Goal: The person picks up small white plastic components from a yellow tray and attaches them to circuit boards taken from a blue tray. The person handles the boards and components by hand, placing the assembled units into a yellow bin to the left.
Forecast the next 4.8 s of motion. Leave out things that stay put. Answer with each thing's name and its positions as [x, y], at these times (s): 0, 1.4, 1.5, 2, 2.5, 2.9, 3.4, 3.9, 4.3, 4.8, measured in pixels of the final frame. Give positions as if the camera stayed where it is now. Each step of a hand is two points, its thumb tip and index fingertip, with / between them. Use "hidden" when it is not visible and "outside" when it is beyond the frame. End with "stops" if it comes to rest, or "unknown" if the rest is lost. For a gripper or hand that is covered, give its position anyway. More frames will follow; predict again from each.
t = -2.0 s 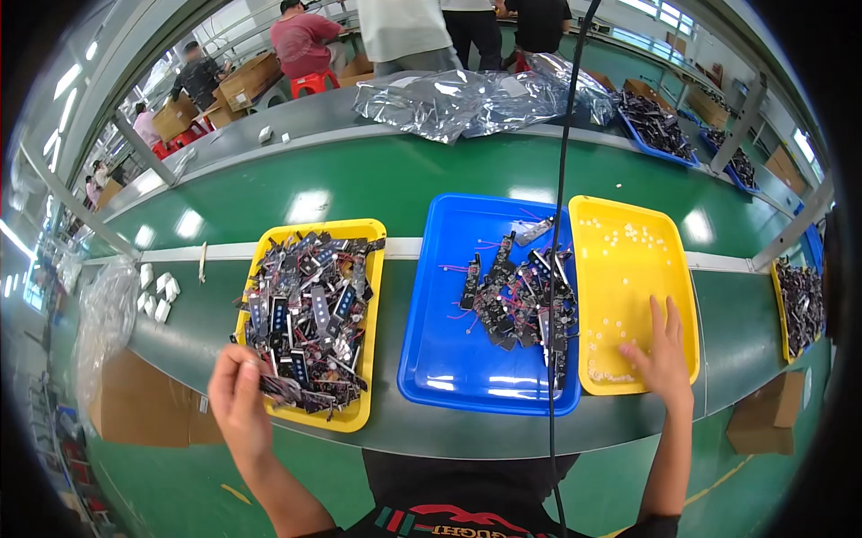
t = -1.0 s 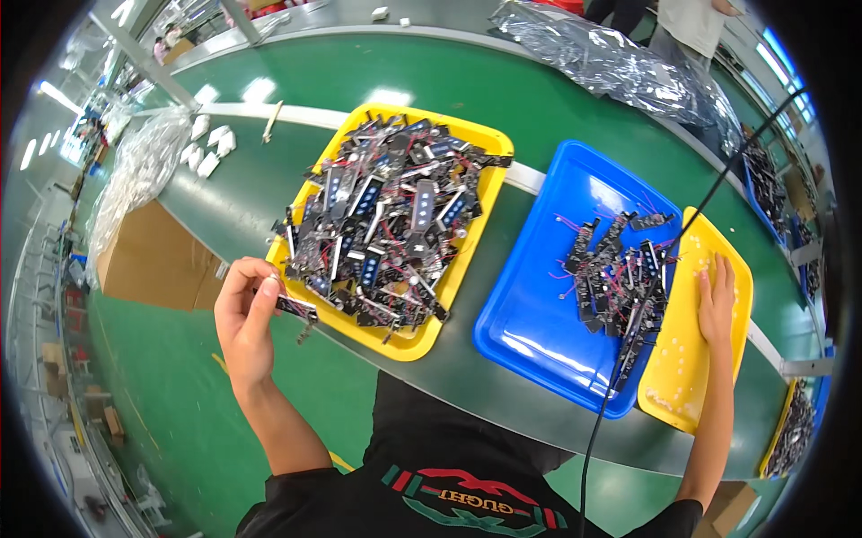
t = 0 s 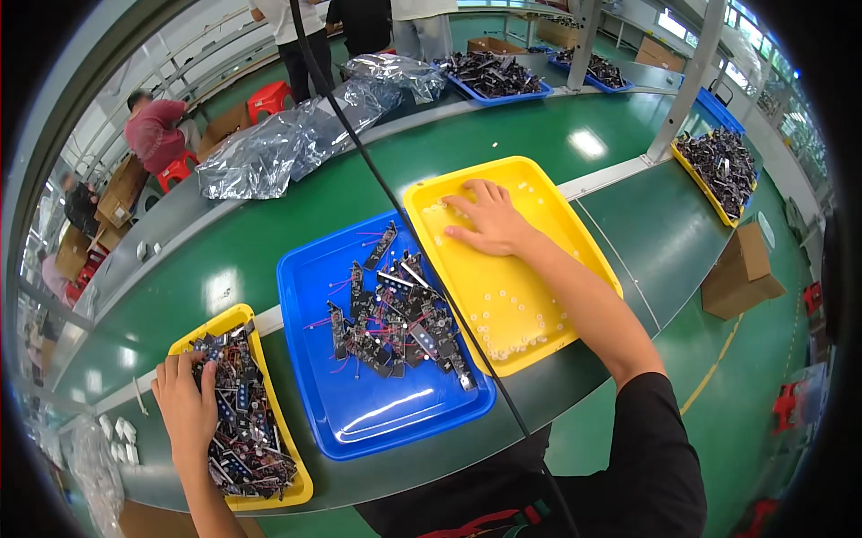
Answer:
small white printed card: hidden hidden hidden hidden hidden [573, 123] [573, 123] [583, 180] [623, 232] [630, 250]
left hand: [206, 369]/[197, 360] [502, 457]/[514, 431] [513, 460]/[524, 426] [520, 442]/[520, 393] [520, 436]/[516, 387] [520, 435]/[521, 391] [519, 437]/[518, 398] stops
right hand: [452, 230]/[451, 198] [479, 194]/[487, 183] [477, 197]/[487, 187] [527, 294]/[528, 273] [547, 308]/[568, 273] [515, 351]/[533, 313] [569, 270]/[573, 252] [583, 205]/[588, 186] [615, 252]/[618, 230] [624, 287]/[622, 265]

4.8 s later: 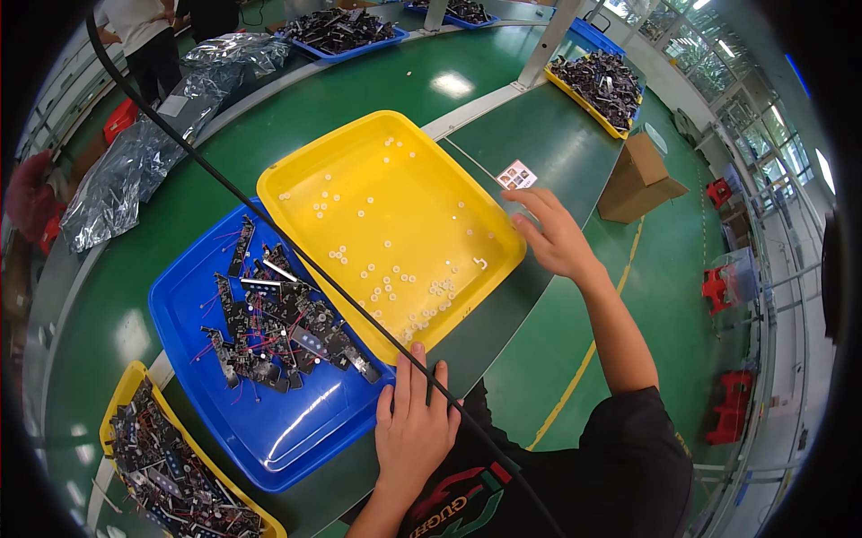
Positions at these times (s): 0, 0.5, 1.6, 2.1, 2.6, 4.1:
handful of small white plastic caps: [424, 312] [424, 312] [403, 330] [399, 337] [407, 335] hidden
right hand: [517, 219]/[509, 197] [434, 280]/[426, 247] [424, 337]/[424, 330] [410, 331]/[405, 312] [404, 343]/[415, 332] [399, 209]/[421, 231]

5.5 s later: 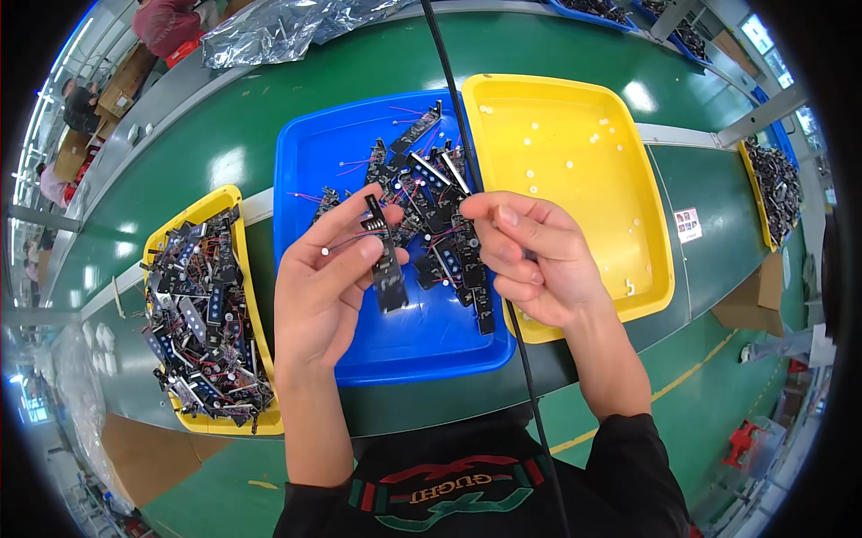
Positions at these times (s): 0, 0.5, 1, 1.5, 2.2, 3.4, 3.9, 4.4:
handful of small white plastic caps: hidden hidden [505, 242] [501, 269] [496, 272] hidden hidden hidden
black circuit board with wires: [385, 258] [376, 293] [413, 303] [433, 296] [435, 310] [146, 317] hidden hidden
left hand: [370, 225]/[370, 190] [379, 257]/[387, 246] [408, 271]/[416, 261] [422, 275]/[414, 253] [428, 283]/[425, 263] [148, 303]/[143, 308] [237, 270]/[215, 251] [344, 221]/[333, 219]
right hand: [504, 202]/[469, 211] [492, 204]/[461, 208] [480, 244]/[465, 239] [454, 275]/[443, 264] [450, 277]/[444, 258] [467, 237]/[447, 241] [466, 239]/[445, 229] [465, 237]/[444, 230]

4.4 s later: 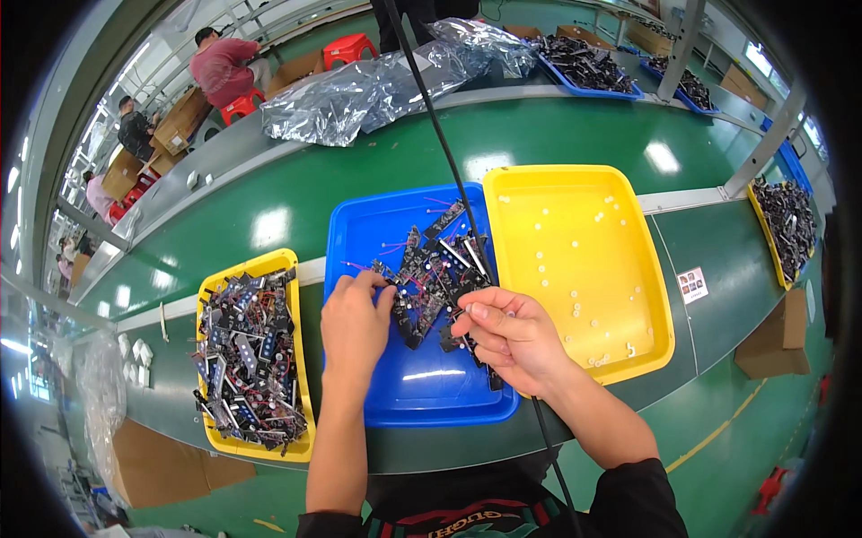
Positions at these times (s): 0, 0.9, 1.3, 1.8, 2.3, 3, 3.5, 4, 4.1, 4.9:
black circuit board with wires: [397, 301] [401, 318] [442, 358] [427, 387] [457, 360] [369, 369] [302, 373] [213, 319] hidden hidden
left hand: [385, 291]/[377, 289] [387, 310]/[384, 307] [393, 313]/[403, 311] [449, 342]/[447, 321] [445, 346]/[437, 327] [452, 363]/[408, 345] [268, 345]/[226, 351] [185, 319]/[186, 319] [178, 320]/[178, 322] [365, 289]/[354, 263]
right hand: [479, 309]/[464, 303] [466, 325]/[454, 318] [470, 333]/[466, 323] [469, 332]/[465, 319] [463, 345]/[461, 335] [464, 351]/[471, 341] [507, 299]/[481, 300] [498, 290]/[470, 290] [498, 290]/[467, 298] [485, 307]/[463, 296]

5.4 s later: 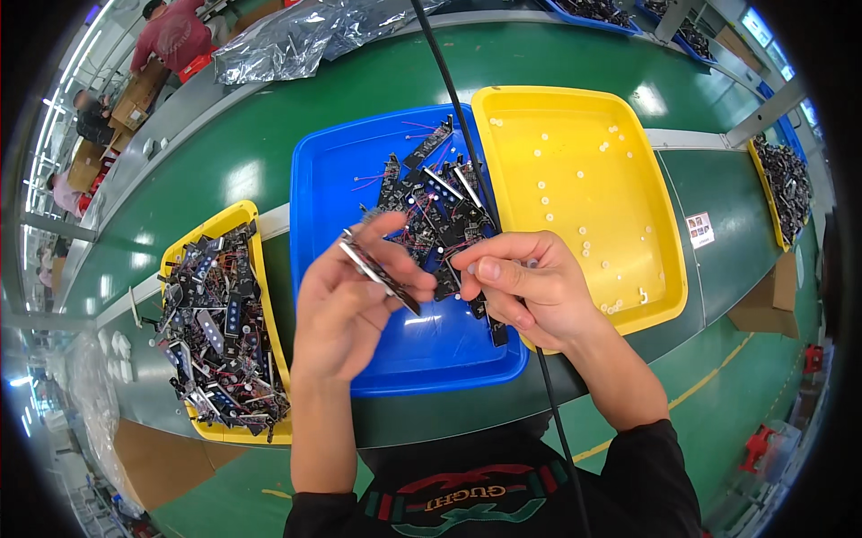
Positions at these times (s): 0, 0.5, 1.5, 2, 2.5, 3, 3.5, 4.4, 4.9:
handful of small white plastic caps: [525, 265] [518, 273] [518, 312] [519, 309] [520, 305] [522, 256] [522, 267] [537, 257] [534, 256]
black circuit board with wires: [380, 273] [406, 292] [407, 292] [419, 298] [408, 301] [168, 347] [172, 292] hidden hidden
black circuit board with wires: hidden hidden hidden hidden hidden hidden hidden [384, 216] [362, 235]
left hand: [377, 281]/[390, 216] [402, 280]/[422, 258] [427, 299]/[430, 280] [438, 319]/[450, 297] [445, 321]/[442, 294] [195, 331]/[174, 320] [162, 302]/[153, 297] [383, 242]/[370, 228] [326, 219]/[317, 201]
right hand: [481, 267]/[455, 254] [473, 284]/[463, 268] [459, 314]/[458, 297] [463, 316]/[457, 297] [460, 320]/[468, 306] [515, 217]/[488, 219] [502, 222]/[471, 207] [520, 215]/[489, 217] [497, 246]/[473, 232]

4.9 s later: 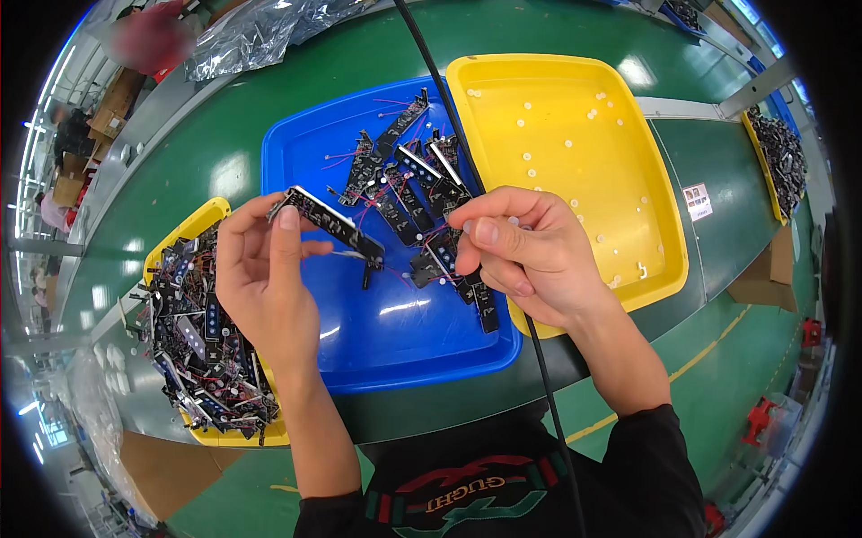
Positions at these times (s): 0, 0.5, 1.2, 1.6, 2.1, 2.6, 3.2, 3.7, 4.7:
handful of small white plastic caps: [520, 236] [517, 235] [506, 275] [503, 287] [509, 285] [500, 292] [501, 290] [503, 277] [508, 253]
black circuit board with wires: [330, 225] [405, 294] [405, 348] [399, 354] [396, 350] [386, 353] [399, 335] [163, 347] hidden
black circuit board with wires: [397, 219] [397, 219] [397, 219] [397, 219] [397, 219] [397, 219] [397, 219] [397, 219] [362, 226]
left hand: [290, 211]/[280, 193] [411, 280]/[392, 241] [420, 304]/[435, 317] [424, 305]/[432, 314] [418, 299]/[414, 291] [414, 302]/[413, 283] [418, 300]/[413, 280] [138, 314]/[139, 317] [362, 273]/[358, 257]
right hand: [477, 227]/[449, 213] [473, 246]/[455, 229] [447, 293]/[438, 282] [446, 298]/[440, 290] [449, 304]/[437, 285] [444, 309]/[429, 297] [450, 293]/[426, 277] [509, 191]/[526, 235] [492, 206]/[446, 211]

